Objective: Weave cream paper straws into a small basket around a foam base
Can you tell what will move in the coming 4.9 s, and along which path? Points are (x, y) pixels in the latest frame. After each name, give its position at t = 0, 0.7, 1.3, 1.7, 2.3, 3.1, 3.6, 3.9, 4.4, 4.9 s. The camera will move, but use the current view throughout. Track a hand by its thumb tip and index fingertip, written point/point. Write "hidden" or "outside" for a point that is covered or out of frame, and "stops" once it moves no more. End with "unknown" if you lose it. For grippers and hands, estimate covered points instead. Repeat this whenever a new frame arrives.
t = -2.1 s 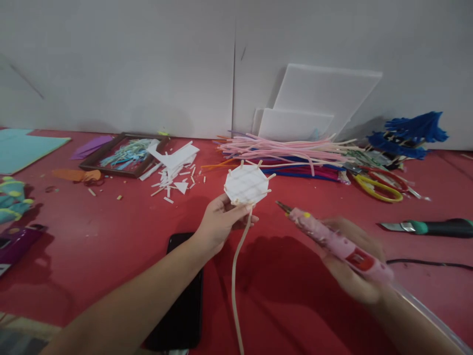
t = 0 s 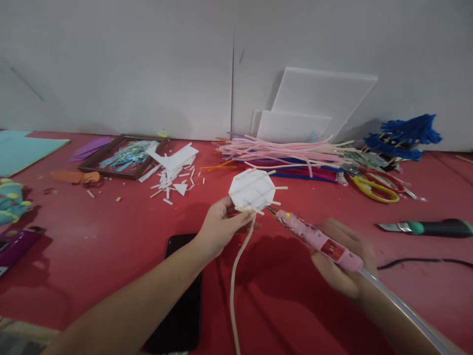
white octagonal foam base with straw spokes: (252, 190) (251, 191) (253, 192) (249, 190) (252, 190) (269, 207) (275, 213) (275, 214) (276, 219) (276, 214)
pink hot glue gun: (321, 242) (323, 239) (325, 239) (316, 226) (307, 213) (312, 216) stops
long cream paper straw: (233, 281) (233, 281) (232, 281) (232, 281) (250, 282) (287, 241) (298, 236) (299, 238) (334, 302) (315, 298)
left hand: (261, 213)/(252, 202) (261, 213)/(252, 202) (260, 214)/(252, 203) (259, 211)/(250, 203) (262, 213)/(252, 204) (272, 234)/(264, 224) (276, 242)/(273, 228) (278, 243)/(274, 229) (277, 245)/(274, 228) (280, 237)/(275, 224)
right hand: (315, 244)/(325, 256) (316, 242)/(331, 258) (318, 241)/(335, 257) unknown

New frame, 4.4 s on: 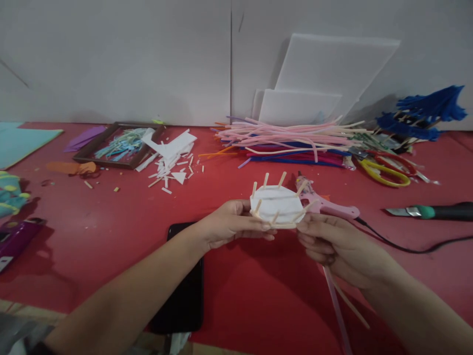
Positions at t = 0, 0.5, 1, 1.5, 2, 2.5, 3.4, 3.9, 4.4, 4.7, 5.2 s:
white octagonal foam base with straw spokes: (277, 205) (278, 200) (283, 197) (282, 196) (279, 196) (273, 192) (265, 187) (272, 188) (273, 189) (281, 196) (277, 197)
long cream paper straw: (336, 287) (317, 283) (314, 290) (309, 284) (307, 284) (307, 280) (292, 227) (274, 233) (303, 279) (303, 280) (306, 282)
left hand: (278, 232)/(275, 214) (282, 223)/(276, 210) (286, 232)/(278, 217) (283, 226)/(278, 213) (282, 224)/(278, 211) (279, 220)/(274, 207) (269, 212)/(261, 200) (277, 219)/(267, 215) (273, 223)/(275, 211) (277, 228)/(276, 221) (278, 233)/(279, 224)
right hand: (293, 226)/(310, 236) (285, 222)/(300, 235) (283, 226)/(289, 236) (281, 225)/(289, 236) (278, 222)/(286, 235) (276, 223)/(279, 224) (295, 234)/(289, 231) (268, 245)/(271, 251) (282, 227)/(289, 240) (279, 226)/(291, 239) (280, 225)/(298, 240)

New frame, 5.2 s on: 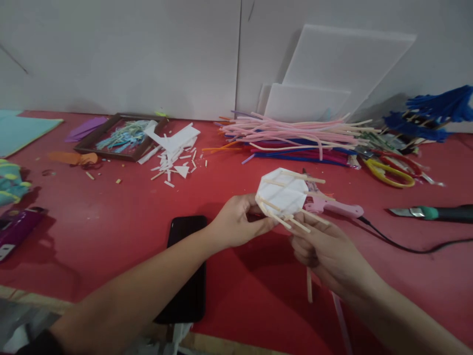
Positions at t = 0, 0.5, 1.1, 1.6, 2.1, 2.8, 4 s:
white octagonal foam base with straw spokes: (282, 192) (286, 191) (289, 194) (291, 197) (285, 189) (284, 192) (285, 194)
long cream paper straw: (309, 277) (306, 280) (316, 287) (319, 283) (317, 272) hidden hidden
left hand: (282, 228)/(283, 220) (276, 223)/(280, 224) (275, 225)/(282, 221) (277, 225)/(279, 224) (284, 219)/(282, 209) (286, 216)/(282, 208) (282, 220)/(270, 200)
right hand: (286, 220)/(301, 236) (287, 222)/(284, 230) (293, 226)/(296, 238) (294, 216)/(300, 234) (285, 218)/(287, 225) (295, 223)/(280, 219) (289, 222)/(284, 228)

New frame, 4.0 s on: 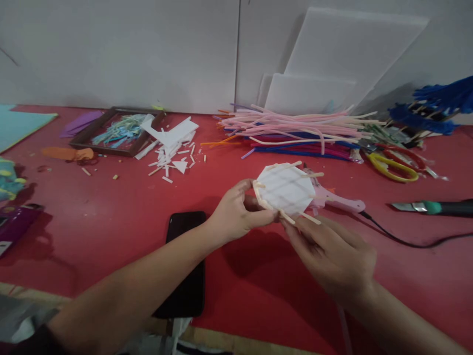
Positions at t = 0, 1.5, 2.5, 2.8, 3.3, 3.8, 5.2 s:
left hand: (281, 215)/(270, 196) (286, 208)/(280, 188) (288, 222)/(281, 202) (288, 222)/(282, 197) (289, 229)/(279, 171) stops
right hand: (289, 218)/(284, 224) (301, 218)/(295, 215) (296, 221)/(291, 222) (292, 222)/(287, 225) (293, 222)/(284, 224) stops

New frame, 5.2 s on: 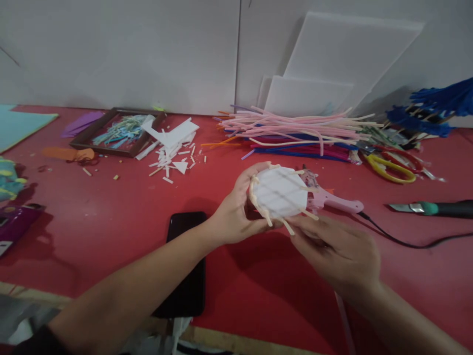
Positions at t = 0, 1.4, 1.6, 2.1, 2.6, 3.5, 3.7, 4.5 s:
left hand: (288, 228)/(277, 170) (283, 223)/(267, 168) (283, 217)/(263, 172) (282, 215)/(276, 202) (287, 227)/(278, 212) (284, 233)/(275, 217) (284, 227)/(274, 214) (289, 224)/(282, 215)
right hand: (295, 221)/(283, 223) (291, 216)/(295, 211) (291, 215)/(293, 210) (295, 215)/(293, 213) (298, 218)/(294, 213) (294, 219)/(295, 209) (293, 219)/(302, 215) (294, 219)/(286, 223)

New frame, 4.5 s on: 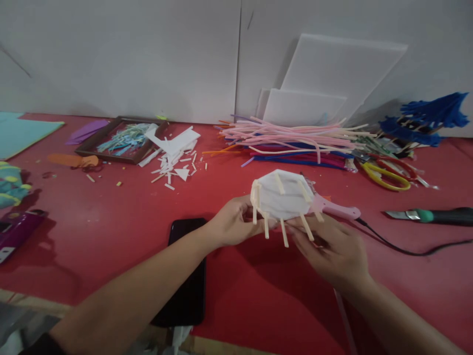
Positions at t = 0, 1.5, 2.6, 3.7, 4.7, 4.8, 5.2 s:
white octagonal foam base with straw spokes: (282, 194) (281, 196) (270, 178) (258, 172) stops
pink hot glue gun: (322, 205) (322, 205) (322, 205) hidden (312, 233) (311, 233) (305, 235)
long cream paper straw: hidden hidden (224, 244) (251, 243) (262, 245) (262, 245) (269, 247)
left hand: (289, 231)/(282, 222) (280, 220)/(274, 213) (273, 203)/(264, 201) (259, 193)/(256, 189) (265, 197)/(258, 194) stops
right hand: (293, 226)/(286, 230) (296, 226)/(285, 223) (288, 229)/(277, 222) unknown

